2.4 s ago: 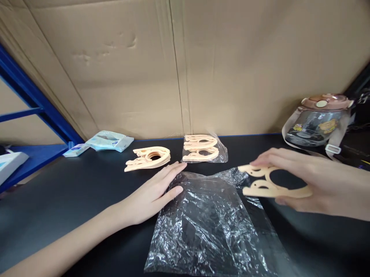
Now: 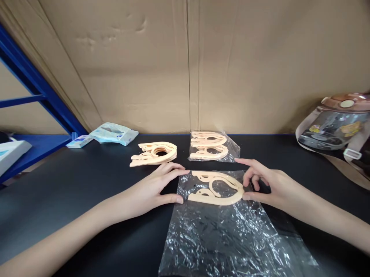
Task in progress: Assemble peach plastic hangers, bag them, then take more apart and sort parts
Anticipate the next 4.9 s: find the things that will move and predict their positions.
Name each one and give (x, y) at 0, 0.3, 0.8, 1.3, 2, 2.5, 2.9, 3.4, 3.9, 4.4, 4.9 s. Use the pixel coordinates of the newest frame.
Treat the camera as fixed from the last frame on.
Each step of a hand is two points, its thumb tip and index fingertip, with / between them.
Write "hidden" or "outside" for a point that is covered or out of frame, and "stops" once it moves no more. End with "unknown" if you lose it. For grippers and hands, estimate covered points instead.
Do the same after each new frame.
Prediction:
peach folding hanger: (217, 189) (208, 191) (204, 191) (202, 192) (205, 195) stops
peach folding hanger: (154, 152) (154, 152) (154, 152) (154, 152) (155, 153) (166, 148) (255, 215) (281, 215) (268, 212) (253, 206) (242, 202)
clear plastic bag: (220, 225) (218, 227) (217, 225) (212, 225) (216, 231) stops
left hand: (184, 198)/(191, 174) (186, 208)/(193, 174) (186, 210)/(195, 175) (184, 199)/(194, 170) (151, 162)/(151, 141) (162, 162)/(166, 137) (233, 236)/(247, 194) (241, 266)/(243, 183) unknown
right hand: (241, 193)/(232, 162) (239, 195)/(230, 167) (240, 199)/(227, 167) (247, 202)/(228, 172) (257, 181)/(244, 166) (255, 189)/(241, 171) (254, 197)/(243, 198) (248, 187)/(243, 200) (246, 178)/(232, 178) (254, 179)/(238, 170) (250, 192)/(230, 173)

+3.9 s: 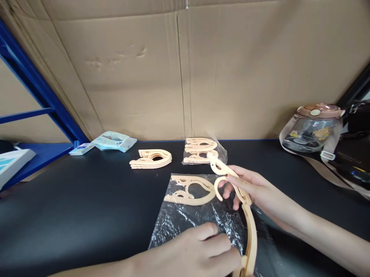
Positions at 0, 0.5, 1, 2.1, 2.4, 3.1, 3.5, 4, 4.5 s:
peach folding hanger: (238, 200) (227, 195) (219, 193) (267, 183) (270, 203) (250, 217) (240, 225) (228, 232) (215, 239)
clear plastic bag: (199, 218) (199, 218) (199, 218) (199, 218) (199, 218) (210, 228) (207, 223) (209, 228) (212, 224)
right hand: (224, 175)/(216, 177) (230, 175)/(220, 169) (227, 186)/(213, 172) (269, 191)/(248, 161) (277, 214)/(248, 173) (277, 231)/(237, 188) (264, 236)/(226, 191) unknown

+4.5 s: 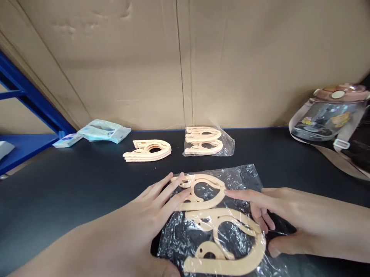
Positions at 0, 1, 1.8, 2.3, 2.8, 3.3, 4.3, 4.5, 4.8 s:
peach folding hanger: (224, 241) (207, 227) stops
peach folding hanger: (148, 149) (148, 149) (148, 149) (150, 148) (208, 172) (275, 160) (238, 186) (233, 186) (219, 185)
right hand: (268, 246)/(227, 192) (282, 244)/(228, 177) (251, 176)/(239, 157) (252, 178)/(238, 159) (246, 204)/(236, 160) (270, 176)/(260, 142) (264, 205)/(243, 165) (261, 198)/(240, 164) (246, 192)/(231, 161)

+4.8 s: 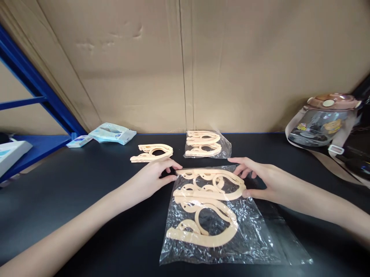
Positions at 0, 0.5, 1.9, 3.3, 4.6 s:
peach folding hanger: (215, 184) (203, 184) stops
peach folding hanger: (152, 152) (152, 152) (152, 152) (153, 152) (194, 157)
left hand: (179, 175)/(182, 172) (184, 175)/(184, 173) (178, 170)/(178, 164) (149, 157)/(149, 140) (188, 174)/(182, 138)
right hand: (240, 191)/(227, 162) (226, 189)/(221, 163) (225, 190)/(220, 168) (243, 169)/(237, 151) (240, 184)/(233, 156)

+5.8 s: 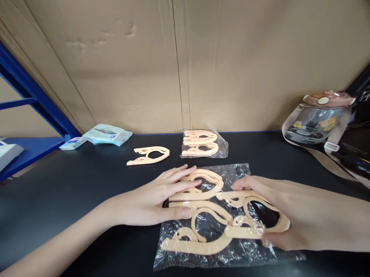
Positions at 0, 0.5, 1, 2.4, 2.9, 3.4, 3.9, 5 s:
peach folding hanger: (254, 215) (253, 223) (231, 227) (202, 226) stops
peach folding hanger: (149, 155) (149, 155) (149, 155) (149, 155) (149, 155) (149, 155) (157, 154) (271, 189)
left hand: (192, 216)/(203, 181) (176, 272)/(200, 185) (177, 274)/(201, 185) (170, 204)/(196, 177) (161, 186)/(182, 160) (138, 168)/(144, 142) (148, 163)/(150, 137) (199, 215)/(202, 172)
right hand: (265, 233)/(233, 188) (280, 232)/(238, 182) (260, 243)/(223, 183) (239, 235)/(209, 187) (243, 221)/(215, 182) (246, 175)/(235, 150) (245, 173)/(235, 150) (277, 203)/(246, 158)

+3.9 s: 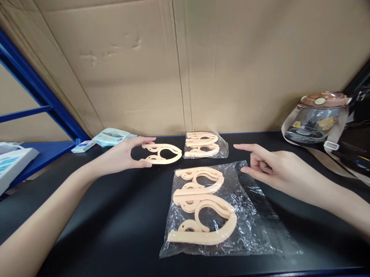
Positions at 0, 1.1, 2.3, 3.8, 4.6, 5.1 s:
peach folding hanger: (203, 219) (203, 219) (203, 219) (224, 212) (221, 248) (312, 252)
peach folding hanger: (162, 154) (268, 185) (209, 194) (222, 188) (218, 207) (257, 211)
clear plastic bag: (215, 211) (215, 211) (213, 210) (231, 203) (221, 221) (275, 223)
left hand: (154, 163)/(155, 139) (201, 210)/(204, 171) (204, 210)/(207, 172) (256, 229)/(270, 231) (218, 147)/(225, 147) (202, 157)/(210, 153)
right hand: (244, 171)/(234, 149) (275, 199)/(246, 157) (238, 198)/(221, 161) (229, 160)/(232, 161) (239, 261)/(220, 231) (305, 206)/(268, 190)

